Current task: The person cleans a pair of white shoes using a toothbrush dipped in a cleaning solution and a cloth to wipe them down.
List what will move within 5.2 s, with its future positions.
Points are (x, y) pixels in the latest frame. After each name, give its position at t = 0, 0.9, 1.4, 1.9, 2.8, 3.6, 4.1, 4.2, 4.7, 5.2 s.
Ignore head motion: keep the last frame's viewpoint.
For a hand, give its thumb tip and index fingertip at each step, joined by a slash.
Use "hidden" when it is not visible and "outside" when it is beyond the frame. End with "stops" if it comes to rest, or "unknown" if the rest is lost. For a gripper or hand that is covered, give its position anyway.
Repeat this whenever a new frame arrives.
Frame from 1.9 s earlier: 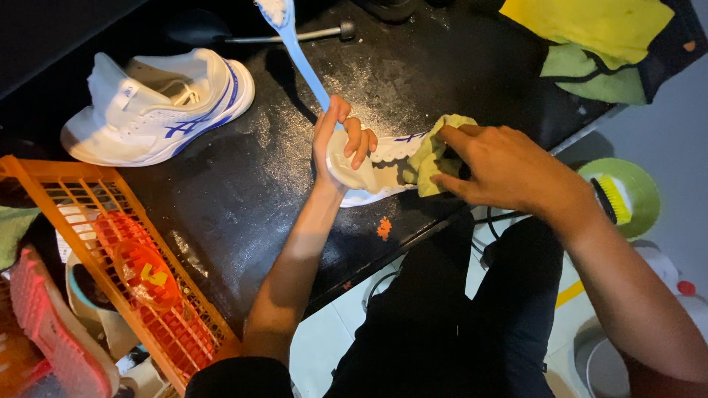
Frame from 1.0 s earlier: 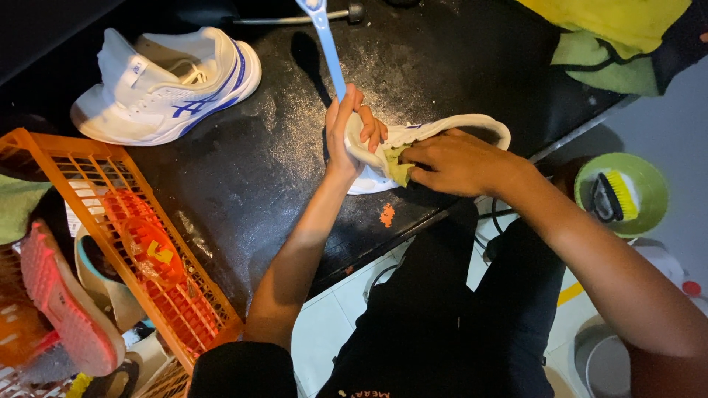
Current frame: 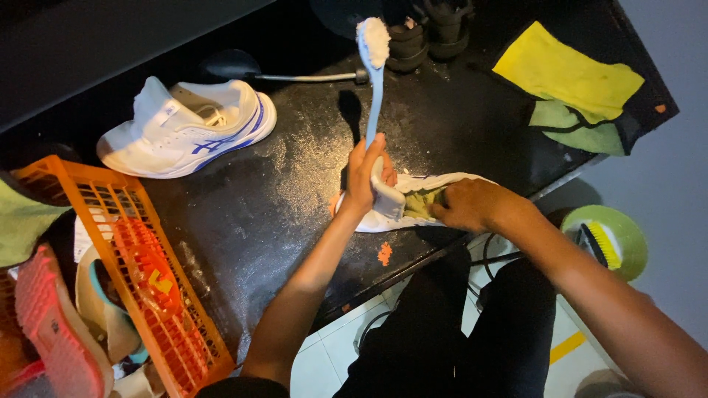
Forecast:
white sneaker with blue stripes: (407, 202) (421, 210) (422, 211) (417, 210) (420, 213) (432, 170) (436, 151) (432, 152) (438, 152) (433, 147)
blue long-handled brush: (376, 91) (399, 95) (398, 92) (406, 97) (476, 259) (492, 163) (491, 144) (492, 145) (430, 203) (438, 195)
green and grey cloth: (421, 203) (485, 191) (522, 59) (482, 81) stops
left hand: (378, 139)/(384, 154) (392, 141)/(387, 159) (394, 140)/(394, 153) (391, 137)/(394, 149) (420, 155)/(419, 170) (348, 172)/(361, 142) (399, 179)/(373, 142) (399, 181)/(373, 143) (396, 182)/(372, 148) (399, 179)/(374, 149)
right hand: (431, 202)/(451, 213) (536, 189)/(521, 178) (553, 35)/(563, 12) (416, 116)/(416, 96) (457, 270)/(466, 249) (471, 162)/(474, 162) (472, 136)/(474, 135) (475, 136)/(476, 132) (432, 205)/(419, 220) (445, 186)/(433, 216)

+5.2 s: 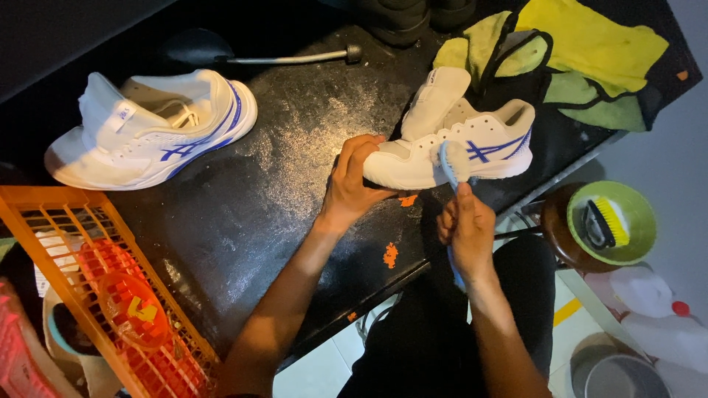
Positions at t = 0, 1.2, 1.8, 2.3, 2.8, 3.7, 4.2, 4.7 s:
blue long-handled brush: (456, 197) (452, 198) (467, 210) (461, 199) (457, 203) (443, 214) (459, 194) (448, 202)
left hand: (410, 181)/(382, 149) (409, 182)/(381, 145) (408, 176)/(381, 141) (407, 171)/(380, 141) (410, 176)/(380, 144) (404, 176)/(386, 151) (399, 180)/(390, 159) (397, 180)/(392, 164)
right hand: (464, 186)/(451, 220) (459, 192)/(447, 227) (473, 201)/(455, 226) (462, 195)/(450, 224) (457, 195)/(447, 226) (445, 204)/(439, 236) (462, 182)/(450, 214) (454, 190)/(443, 225)

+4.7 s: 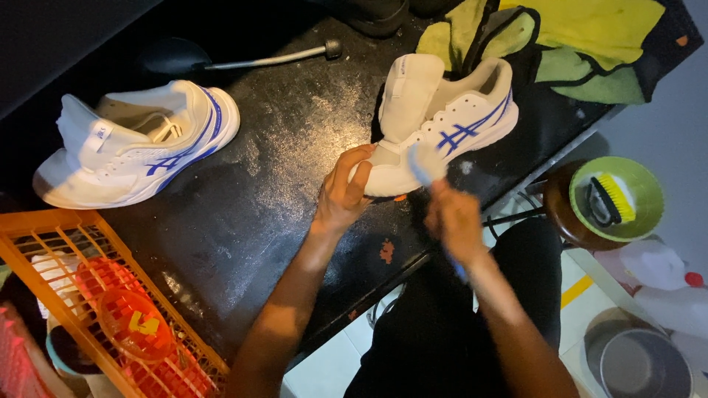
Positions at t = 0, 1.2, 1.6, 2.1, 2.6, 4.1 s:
blue long-handled brush: (437, 197) (454, 195) (466, 180) (452, 188) (509, 154) (461, 175)
left hand: (383, 178)/(374, 164) (388, 173)/(365, 148) (392, 172)/(357, 145) (389, 175)/(354, 148) (388, 171)/(355, 145) (383, 174)/(370, 160)
right hand: (441, 184)/(433, 220) (460, 186)/(448, 214) (464, 164)/(454, 195) (449, 180)/(444, 208) (517, 132)/(500, 164) (460, 163)/(450, 179)

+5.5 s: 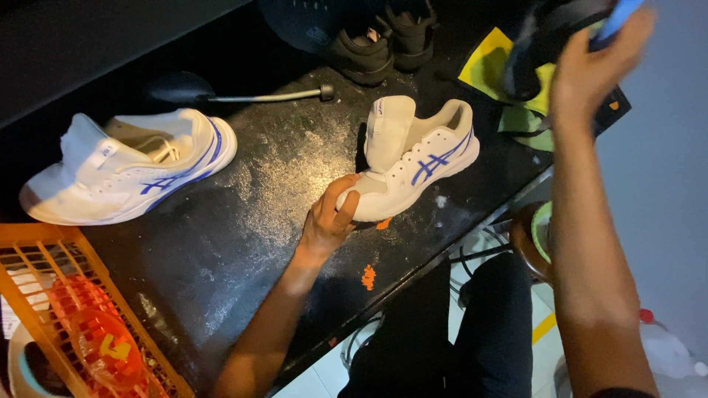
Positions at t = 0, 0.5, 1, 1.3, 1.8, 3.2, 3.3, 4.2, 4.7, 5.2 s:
white sneaker with blue stripes: (412, 160) (396, 153) (407, 144) (399, 152) (409, 158) (436, 151) (437, 154) (437, 159) (434, 166) (435, 167)
blue long-handled brush: (617, 20) (486, 176) (422, 245) (461, 266) (468, 258) (376, 220) (393, 217) (371, 216) (488, 237) (567, 142)
green and grey cloth: (548, 39) (417, 190) (375, 211) (404, 260) (443, 186) (413, 191) (413, 197) (387, 209) (436, 256) (513, 205)
left hand: (358, 199)/(354, 197) (368, 202)/(361, 193) (349, 194)/(349, 183) (364, 200)/(365, 196) (370, 199)/(374, 192) (363, 197)/(362, 161) (372, 203)/(361, 163) (367, 200)/(362, 164) (393, 209)/(366, 165) (398, 212)/(370, 167)
right hand: (589, 31)/(636, 11) (455, 171)/(464, 145) (381, 233)/(382, 231) (412, 268)/(404, 252) (411, 211)/(402, 189) (385, 233)/(365, 213) (395, 235)/(378, 210) (381, 237)/(362, 206) (452, 244)/(440, 223) (546, 162)/(529, 154)

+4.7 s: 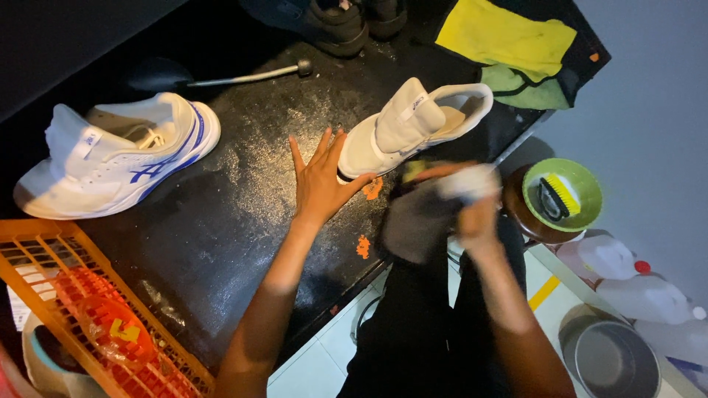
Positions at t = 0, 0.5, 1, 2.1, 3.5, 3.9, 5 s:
white sneaker with blue stripes: (412, 129) (412, 130) (420, 130) (393, 148) (401, 131) (400, 122) (384, 130)
blue long-handled brush: (467, 190) (541, 94) (558, 133) (568, 218) (523, 132) (517, 116) (577, 26)
green and grey cloth: (420, 216) (491, 163) (495, 185) (477, 233) (473, 189) (465, 183) (514, 102)
left hand: (376, 176)/(346, 136) (381, 177)/(349, 136) (360, 177)/(365, 130) (352, 179)/(309, 138) (346, 170)/(347, 115) (356, 162)/(346, 101) (446, 148)/(436, 146)
right hand: (433, 201)/(421, 182) (522, 116)/(505, 110) (526, 133)/(504, 140) (512, 192)/(489, 201) (525, 131)/(493, 134) (511, 117)/(489, 102) (564, 52)/(555, 53)

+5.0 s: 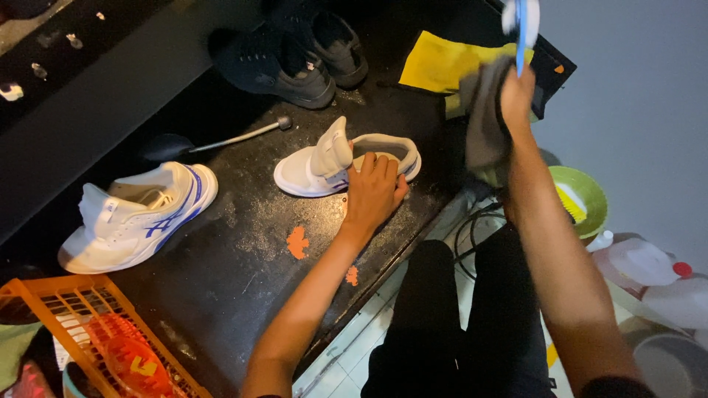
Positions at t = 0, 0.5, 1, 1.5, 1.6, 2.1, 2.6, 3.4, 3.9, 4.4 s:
white sneaker with blue stripes: (343, 166) (341, 160) (345, 163) (351, 159) (352, 158) (351, 154) (339, 155) (348, 151) (344, 156) (336, 157)
blue long-handled brush: (521, 46) (476, 25) (565, 209) (542, 204) (543, 203) (555, 217) (556, 224) (548, 200) (564, 201) (574, 198)
green and grey cloth: (487, 119) (445, 82) (432, 83) stops
left hand: (401, 174)/(391, 174) (391, 181)/(383, 165) (391, 184)/(382, 165) (390, 181)/(382, 163) (389, 179)/(381, 164) (388, 177)/(379, 162) (377, 177)/(367, 165) (384, 172)/(377, 159) (381, 176)/(374, 164) (367, 177)/(358, 163)
right hand: (515, 71)/(508, 73) (487, 38)/(484, 27) (575, 214)/(578, 215) (550, 212)/(553, 217) (555, 203)/(554, 208) (551, 202)/(555, 217) (541, 195)/(554, 213) (551, 214)/(555, 203) (563, 208)/(564, 208) (577, 207)/(572, 199)

